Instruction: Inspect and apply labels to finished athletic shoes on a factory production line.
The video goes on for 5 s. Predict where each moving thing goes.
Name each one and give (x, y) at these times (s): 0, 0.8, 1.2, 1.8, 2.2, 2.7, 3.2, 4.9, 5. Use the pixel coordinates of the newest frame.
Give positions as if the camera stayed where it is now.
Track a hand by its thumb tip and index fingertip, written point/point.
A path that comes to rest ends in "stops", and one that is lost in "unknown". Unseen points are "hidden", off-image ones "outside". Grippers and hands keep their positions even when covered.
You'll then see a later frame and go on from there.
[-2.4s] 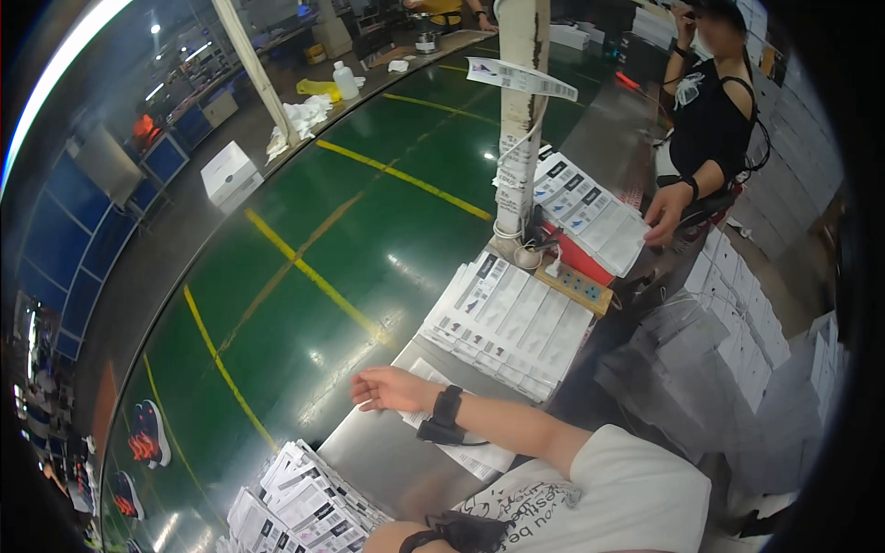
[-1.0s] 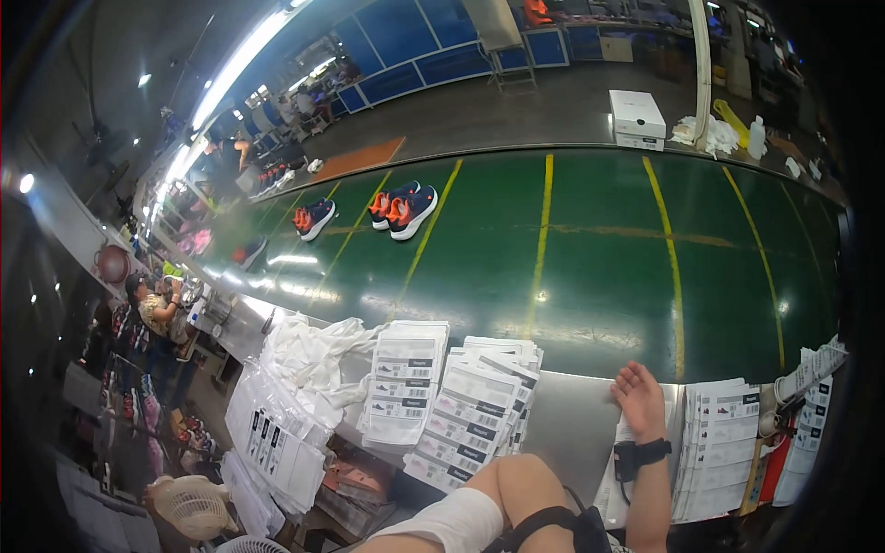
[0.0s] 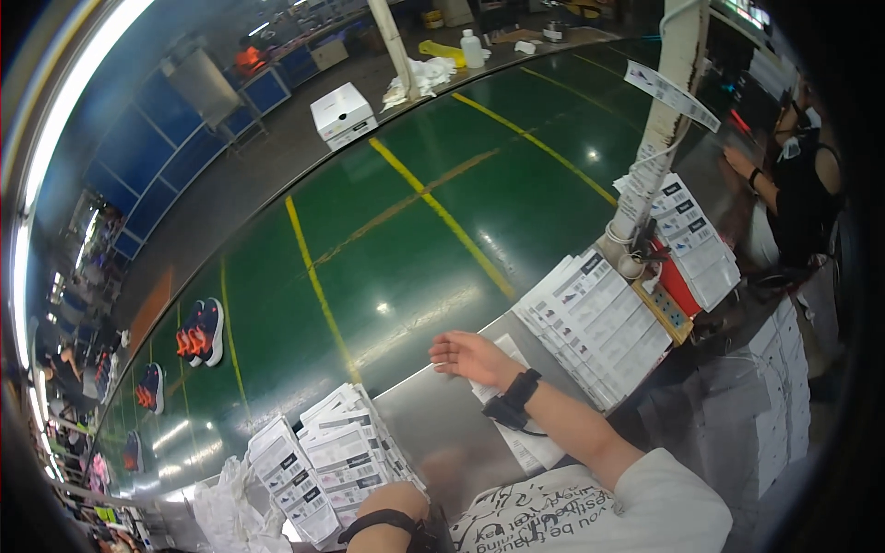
left hand: outside outside outside outside outside outside outside (510, 425)/(509, 419) (507, 418)/(503, 414)
right hand: (451, 334)/(438, 341) (442, 336)/(430, 342) (433, 335)/(422, 342) (434, 335)/(423, 342) (440, 337)/(425, 344) (444, 337)/(429, 344) (445, 338)/(430, 344) (428, 335)/(416, 347) (429, 335)/(417, 347)

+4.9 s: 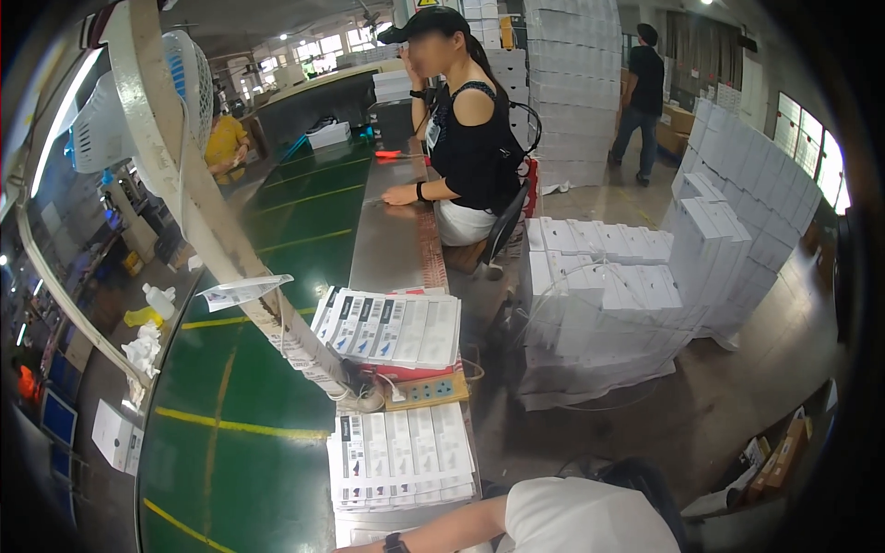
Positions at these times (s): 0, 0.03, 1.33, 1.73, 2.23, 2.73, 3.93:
left hand: outside outside outside outside outside/(354, 552) (340, 552)/(353, 546) (337, 551)/(352, 546)
right hand: outside outside (329, 543)/outside stops

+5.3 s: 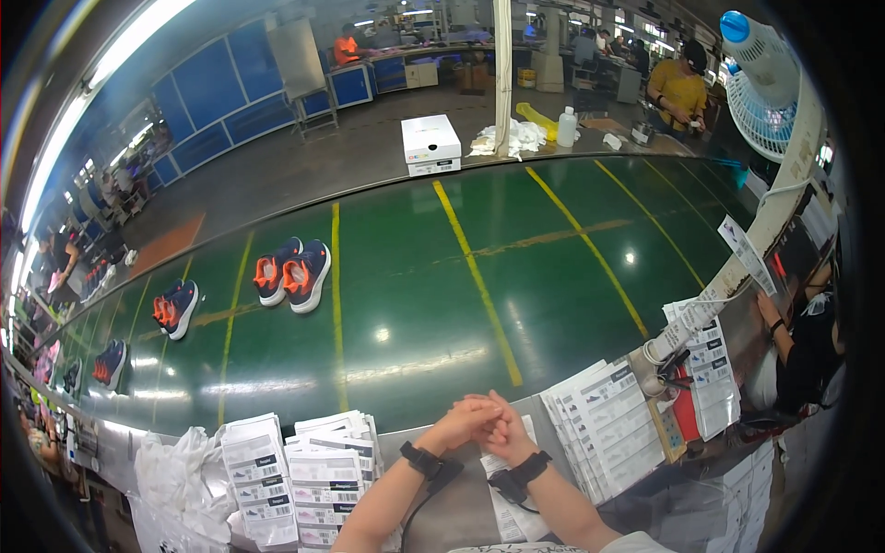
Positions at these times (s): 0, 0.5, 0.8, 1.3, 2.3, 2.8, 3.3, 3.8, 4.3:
right hand: (494, 392)/(467, 400) (494, 392)/(469, 400) (495, 392)/(468, 400) (494, 392)/(467, 400) (477, 392)/(460, 402) (481, 395)/(457, 400) (502, 380)/(483, 385) (512, 384)/(501, 392) (506, 382)/(482, 388)

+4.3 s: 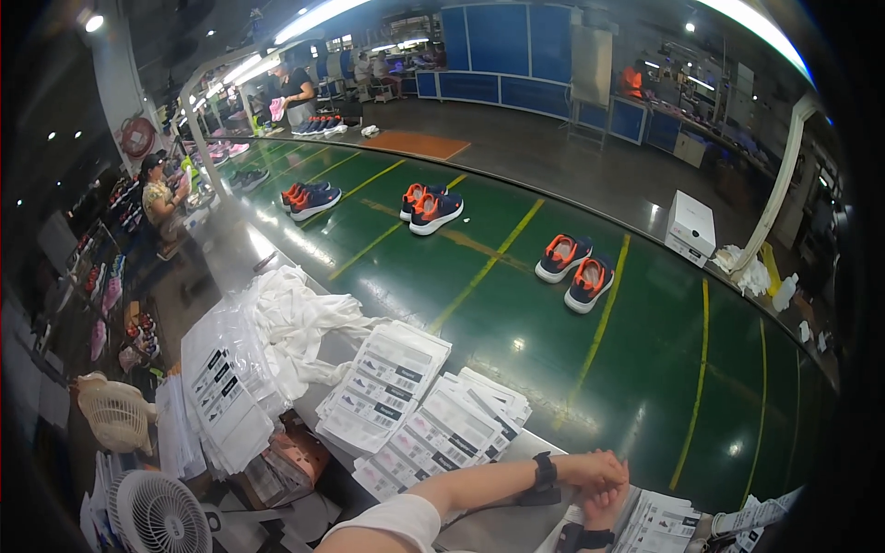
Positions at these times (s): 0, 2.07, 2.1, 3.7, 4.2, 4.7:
left hand: (626, 477)/(616, 489) (610, 466)/(603, 477) (609, 466)/(603, 476) (618, 474)/(614, 484) (626, 475)/(616, 488) (627, 478)/(620, 491)
right hand: (628, 462)/(610, 453) (610, 451)/(595, 472) (609, 450)/(595, 473) (624, 462)/(606, 453) stops

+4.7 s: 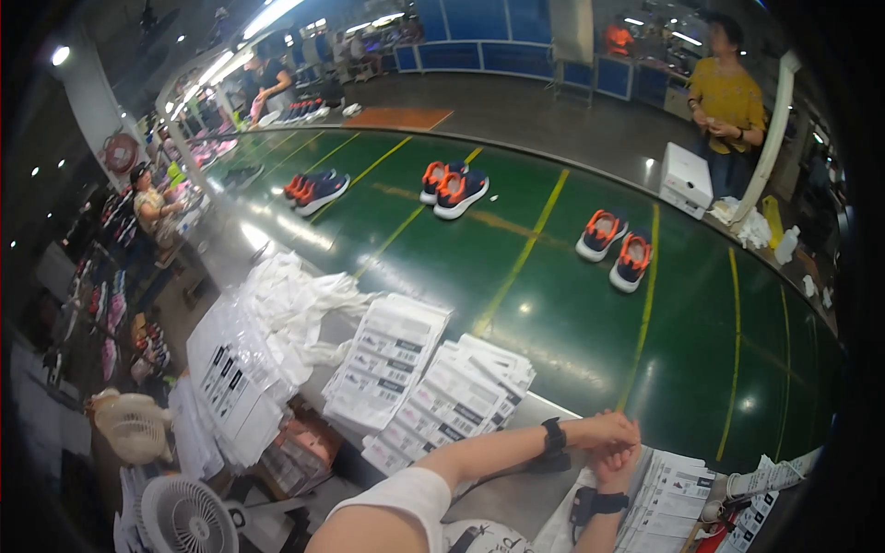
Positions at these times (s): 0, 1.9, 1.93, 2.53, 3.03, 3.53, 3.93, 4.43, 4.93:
left hand: (638, 439)/(631, 452) (646, 544)/(655, 541) (640, 532)/(648, 530) (603, 431)/(606, 444) (603, 424)/(617, 427) (604, 432)/(616, 433) (606, 439)/(616, 441) stops
right hand: (638, 421)/(615, 416) (618, 420)/(604, 414) (617, 419)/(603, 413) (618, 416)/(601, 409) (723, 506)/(726, 507) (723, 520)/(722, 520) (717, 505)/(726, 503) (724, 510)/(724, 511) (746, 518)/(750, 515)

